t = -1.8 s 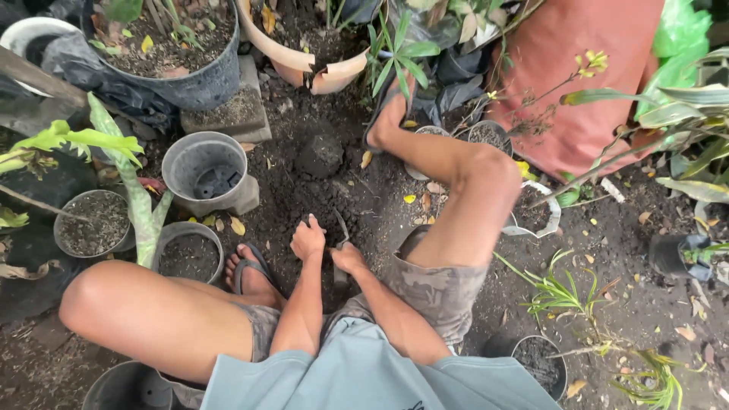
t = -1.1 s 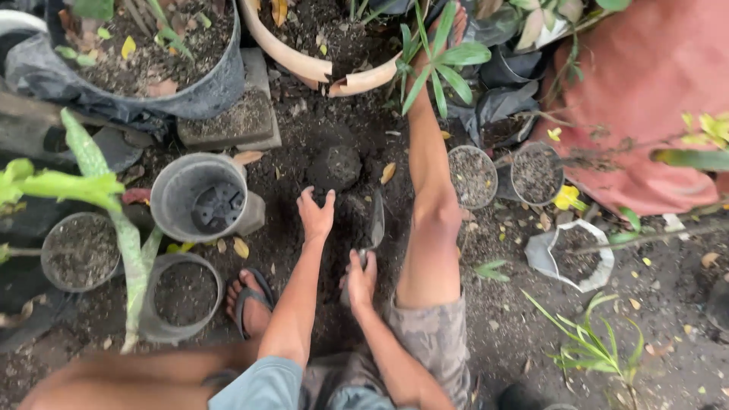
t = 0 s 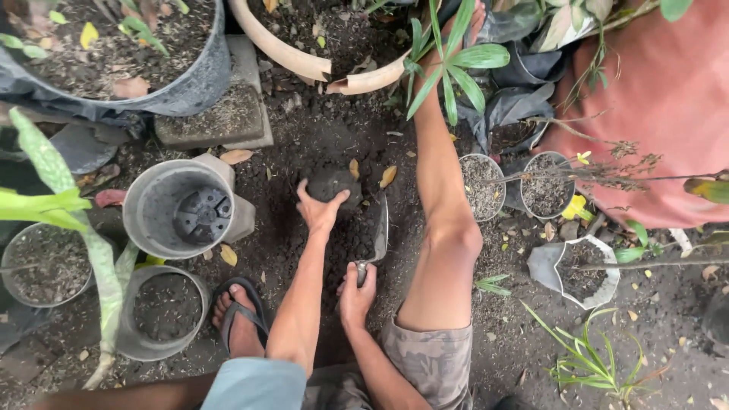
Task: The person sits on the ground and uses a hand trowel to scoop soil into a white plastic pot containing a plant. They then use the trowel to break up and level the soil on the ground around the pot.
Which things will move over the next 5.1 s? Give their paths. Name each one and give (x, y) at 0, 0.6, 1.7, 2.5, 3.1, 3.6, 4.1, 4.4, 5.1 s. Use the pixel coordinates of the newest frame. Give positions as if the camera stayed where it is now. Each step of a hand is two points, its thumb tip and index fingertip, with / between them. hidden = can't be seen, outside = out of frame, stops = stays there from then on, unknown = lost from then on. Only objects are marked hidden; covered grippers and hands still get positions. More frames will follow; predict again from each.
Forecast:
metal hand trowel: (377, 244) (336, 240) (339, 232) (331, 237) (327, 234) (337, 249) (335, 247) (342, 224) (339, 225)
large dark soil clod: (334, 189) (313, 213) (317, 223) (316, 222) (315, 219) (318, 235) (321, 235) (315, 219) (315, 212)
left hand: (347, 193)/(305, 183) (303, 219)/(293, 208) (312, 228)/(301, 216) (307, 238)/(303, 222) (312, 208)/(300, 208) (313, 232)/(300, 220) (313, 234)/(301, 220) (310, 229)/(297, 211) (313, 226)/(301, 210)
right hand: (354, 266)/(354, 266) (328, 268)/(334, 270) (324, 259)/(330, 265) (318, 261)/(325, 267) (317, 258)/(324, 268) (323, 275)/(337, 277) (321, 271)/(335, 274) (323, 251)/(327, 258) (323, 251)/(324, 263)

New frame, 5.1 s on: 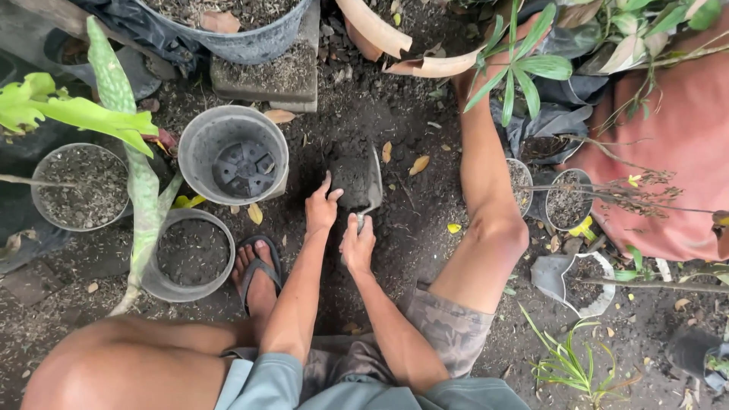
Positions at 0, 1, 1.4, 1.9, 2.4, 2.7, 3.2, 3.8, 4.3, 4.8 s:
metal hand trowel: (372, 194) (401, 155) (660, 190) (364, 194) (362, 205) (364, 210) (367, 203) (367, 215) (393, 227) (387, 224)
large dark soil clod: (351, 177) (350, 185) (350, 185) (345, 180) (343, 184) (347, 191) (348, 190) (331, 193) (331, 192) (321, 195)
left hand: (340, 192)/(330, 174) (325, 191)/(319, 179) (308, 202)/(307, 187) (345, 180)/(331, 175) (339, 181)/(325, 177) (343, 180)/(328, 174) (339, 180)/(329, 176) (318, 196)/(307, 186) (342, 196)/(326, 175) (323, 203)/(302, 202)
right hand: (353, 216)/(350, 228) (379, 184)/(369, 201) (469, 168)/(457, 165) (351, 215)/(353, 235) (351, 226)/(351, 241) (356, 230)/(361, 246) (357, 235)/(363, 252) (361, 241)/(365, 251) (378, 246)/(370, 260) (369, 250)/(367, 264)

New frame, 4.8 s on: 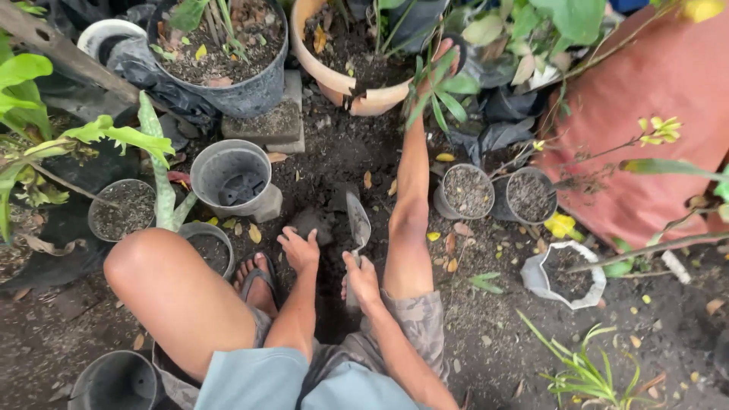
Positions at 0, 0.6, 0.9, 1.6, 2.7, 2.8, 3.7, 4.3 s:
metal hand trowel: (359, 231) (363, 231) (364, 238) (372, 242) (377, 241) (374, 236) (355, 163) (337, 244)
large dark soil clod: (310, 225) (319, 227) (320, 229) (359, 168) (348, 182) stops
smaller dark soil clod: (339, 198) (339, 198) (339, 198) hidden (339, 223) (338, 226) (328, 233) (328, 233)
left hand: (313, 232)/(294, 233) (327, 231)/(298, 222) (330, 227)/(304, 224) (359, 189)/(346, 175) (345, 241)/(322, 213) (342, 248)/(322, 218) (297, 235)/(307, 239) (310, 246)/(309, 245)
right hand: (345, 255)/(347, 270) (348, 248)/(347, 261) (347, 253)/(348, 263) (353, 255)/(351, 263) (354, 253)/(357, 262) (351, 253)/(355, 262) (338, 199)/(338, 213) (339, 271)/(352, 279)

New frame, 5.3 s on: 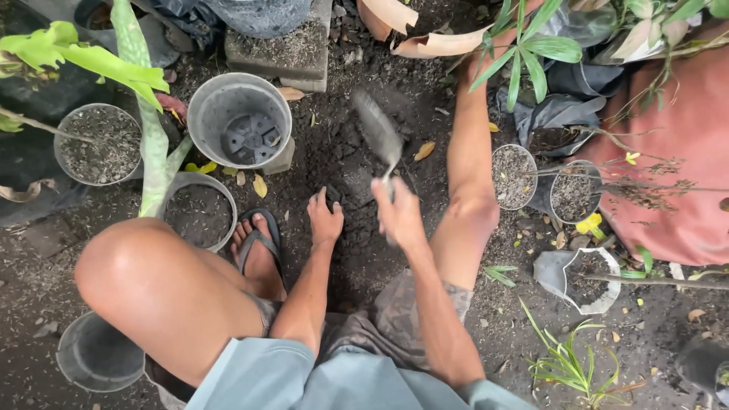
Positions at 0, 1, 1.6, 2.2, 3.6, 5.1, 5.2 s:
metal hand trowel: (385, 146) (375, 187) (389, 195) (384, 192) (389, 180) (390, 189) (391, 187)
left hand: (334, 203)/(323, 188) (347, 192)/(338, 177) (356, 183)/(344, 178) (351, 181)/(331, 162) (357, 214)/(344, 191) (325, 164)/(342, 164) (328, 165)/(335, 163)
right hand: (377, 185)/(380, 205) (371, 211)/(383, 224) (382, 224)/(388, 232) (379, 217)/(379, 226) (380, 205)/(381, 211) (380, 213)/(378, 221) (381, 213)/(379, 221)

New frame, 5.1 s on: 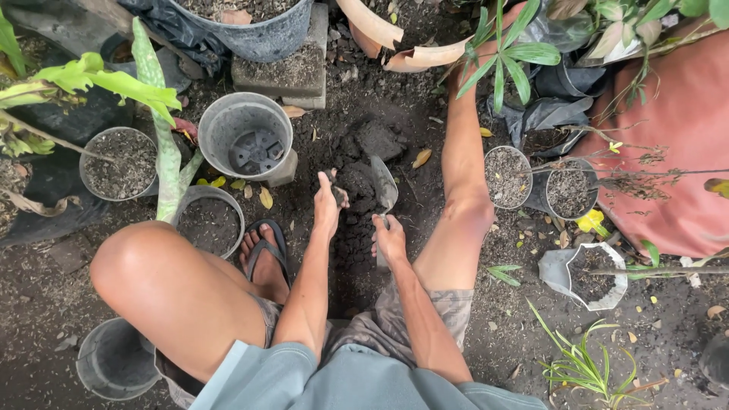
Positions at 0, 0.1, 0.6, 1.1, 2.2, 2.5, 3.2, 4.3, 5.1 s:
metal hand trowel: (385, 194) (387, 192) (386, 194) (388, 191) (388, 192) (389, 191) (388, 194) (386, 185) (412, 124)
left hand: (322, 172)/(339, 173) (326, 174)/(333, 173) (329, 175)/(327, 176) (338, 212)/(328, 204) (333, 180)/(335, 184) (328, 184)/(327, 180) (319, 176)/(325, 180) (328, 172)/(304, 163) (351, 219)/(350, 211)
right hand: (377, 217)/(375, 225) (377, 217)/(376, 225) (377, 217)/(375, 224) (377, 214)/(375, 222) (379, 216)/(376, 224) (379, 216)/(376, 223) (378, 217)/(376, 225) (377, 209)/(376, 216) (391, 162)/(390, 179)

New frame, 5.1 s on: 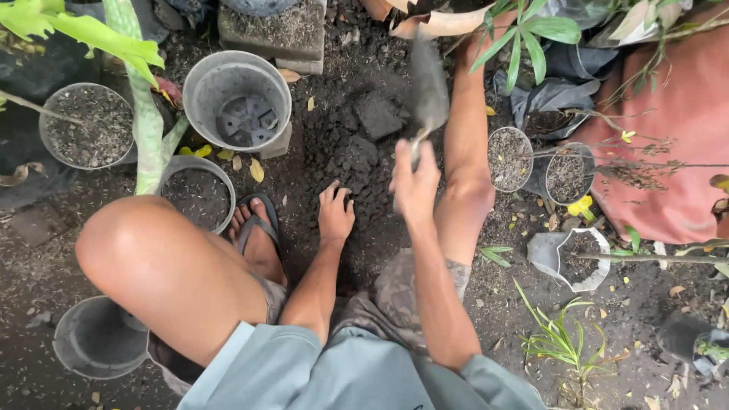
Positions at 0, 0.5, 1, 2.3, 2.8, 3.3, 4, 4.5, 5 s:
metal hand trowel: (426, 108) (390, 178) (379, 212) (386, 187) (407, 165) (404, 188) (388, 186) (359, 192) (351, 200)
left hand: (350, 203)/(349, 194) (331, 191)/(327, 195) (347, 191)/(331, 191) (339, 170)/(336, 168) (343, 178)/(323, 163) (364, 174)/(355, 148) (343, 186)/(335, 177) (326, 193)/(322, 189) (296, 190)/(302, 187)
right hand: (402, 149)/(399, 166) (378, 211)/(378, 222) (372, 232)/(374, 239) (376, 210)/(372, 216) (389, 194)/(386, 203) (384, 204)/(380, 212) (374, 208)/(372, 217) (354, 219)/(354, 230) (349, 226)/(357, 226)

